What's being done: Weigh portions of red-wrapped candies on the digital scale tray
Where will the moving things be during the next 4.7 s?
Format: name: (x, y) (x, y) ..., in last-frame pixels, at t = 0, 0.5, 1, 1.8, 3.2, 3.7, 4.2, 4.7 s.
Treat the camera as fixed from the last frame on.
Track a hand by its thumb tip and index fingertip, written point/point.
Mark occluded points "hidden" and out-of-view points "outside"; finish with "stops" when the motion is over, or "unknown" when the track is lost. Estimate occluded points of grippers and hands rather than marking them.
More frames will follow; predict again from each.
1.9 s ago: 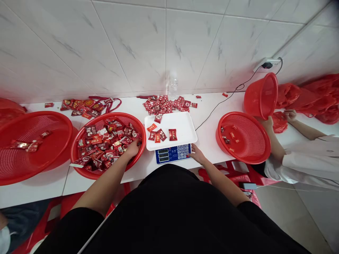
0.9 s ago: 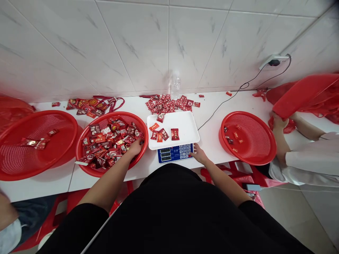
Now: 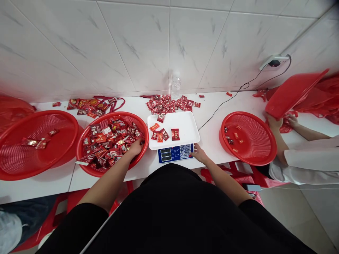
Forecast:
right hand: (190, 154)/(192, 144) (190, 154)/(192, 144) (190, 154)/(192, 144) (190, 153)/(191, 144) (190, 146)/(191, 145) stops

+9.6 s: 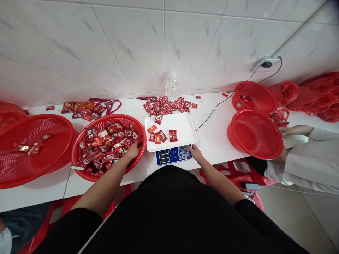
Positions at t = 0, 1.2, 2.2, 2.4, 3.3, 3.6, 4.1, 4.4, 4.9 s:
left hand: (144, 148)/(144, 143) (143, 147)/(143, 143) (143, 147)/(143, 143) (144, 147)/(143, 143) (143, 147)/(143, 143) (142, 146)/(142, 141) (141, 147)/(144, 140) (137, 131)/(136, 126) (159, 140)/(159, 127)
right hand: (188, 145)/(189, 145) (188, 146)/(188, 146) (188, 146)/(189, 146) (188, 146)/(188, 146) (187, 156)/(189, 146) (188, 158)/(191, 148) (199, 149)/(203, 142) (193, 142)/(195, 135) (175, 142)/(173, 131)

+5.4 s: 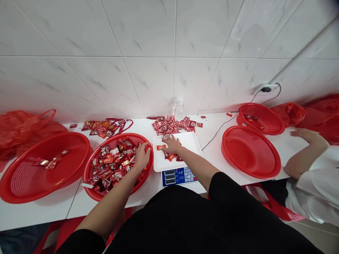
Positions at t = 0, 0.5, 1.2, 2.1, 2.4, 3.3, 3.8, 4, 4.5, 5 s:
handful of red-wrapped candies: (171, 151) (173, 153) (228, 147) (239, 139) (244, 148) stops
single red-wrapped candy: hidden hidden hidden (225, 155) (220, 156) (236, 156) hidden hidden hidden hidden
handful of red-wrapped candies: hidden hidden hidden hidden hidden hidden hidden (137, 164) (158, 155) (164, 154)
left hand: (149, 148)/(149, 143) (143, 158)/(143, 153) (162, 159)/(165, 158) (162, 154)/(166, 153) (165, 154)/(168, 152) (181, 160)/(180, 152) (140, 177)/(130, 166) (141, 173)/(141, 166) (158, 147)/(155, 140) (142, 170)/(140, 160)
right hand: (160, 149)/(162, 139) (171, 159)/(170, 151) (231, 139)/(231, 141) (241, 140)/(240, 138) (220, 161)/(216, 155) (236, 152)/(237, 152) (232, 150)/(232, 149) (207, 153)/(207, 150) (185, 156)/(185, 154) (181, 164)/(181, 161)

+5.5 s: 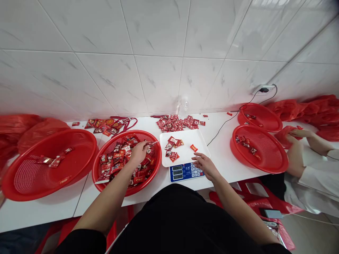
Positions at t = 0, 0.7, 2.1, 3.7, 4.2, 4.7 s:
handful of red-wrapped candies: (173, 148) (183, 146) (179, 143) (123, 159) (55, 157) (71, 159)
left hand: (148, 145)/(150, 143) (181, 151)/(177, 138) (183, 141)/(180, 137) (120, 156)/(122, 150) (46, 155)/(49, 150) (117, 153)/(111, 146)
right hand: (195, 157)/(194, 154) (188, 152)/(187, 142) (180, 150)/(178, 136) (174, 157)/(172, 149) (183, 159)/(181, 154) (185, 159)/(183, 154)

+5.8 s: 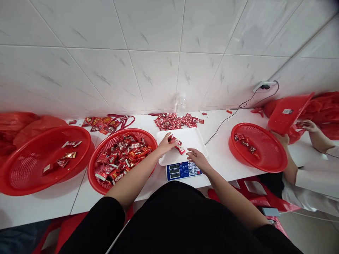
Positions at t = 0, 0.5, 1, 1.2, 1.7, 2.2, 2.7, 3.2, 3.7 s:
single red-wrapped candy: hidden hidden (145, 151) (145, 150) (170, 139) hidden hidden hidden hidden
single red-wrapped candy: hidden hidden hidden hidden hidden (171, 155) (173, 155) (159, 152) hidden
left hand: (177, 143)/(172, 133) (152, 147)/(152, 143) (147, 157)/(147, 155) (148, 150)/(145, 149) (174, 140)/(170, 140) (149, 153)/(145, 148) (154, 157)/(152, 153) (159, 154)/(159, 150) (155, 158)/(150, 150)
right hand: (189, 154)/(187, 149) (187, 152)/(186, 144) (187, 152)/(185, 145) (191, 152)/(189, 146) (192, 152)/(190, 146) (178, 153)/(180, 141) (173, 157)/(172, 150) (166, 152)/(165, 145) (171, 149)/(173, 138)

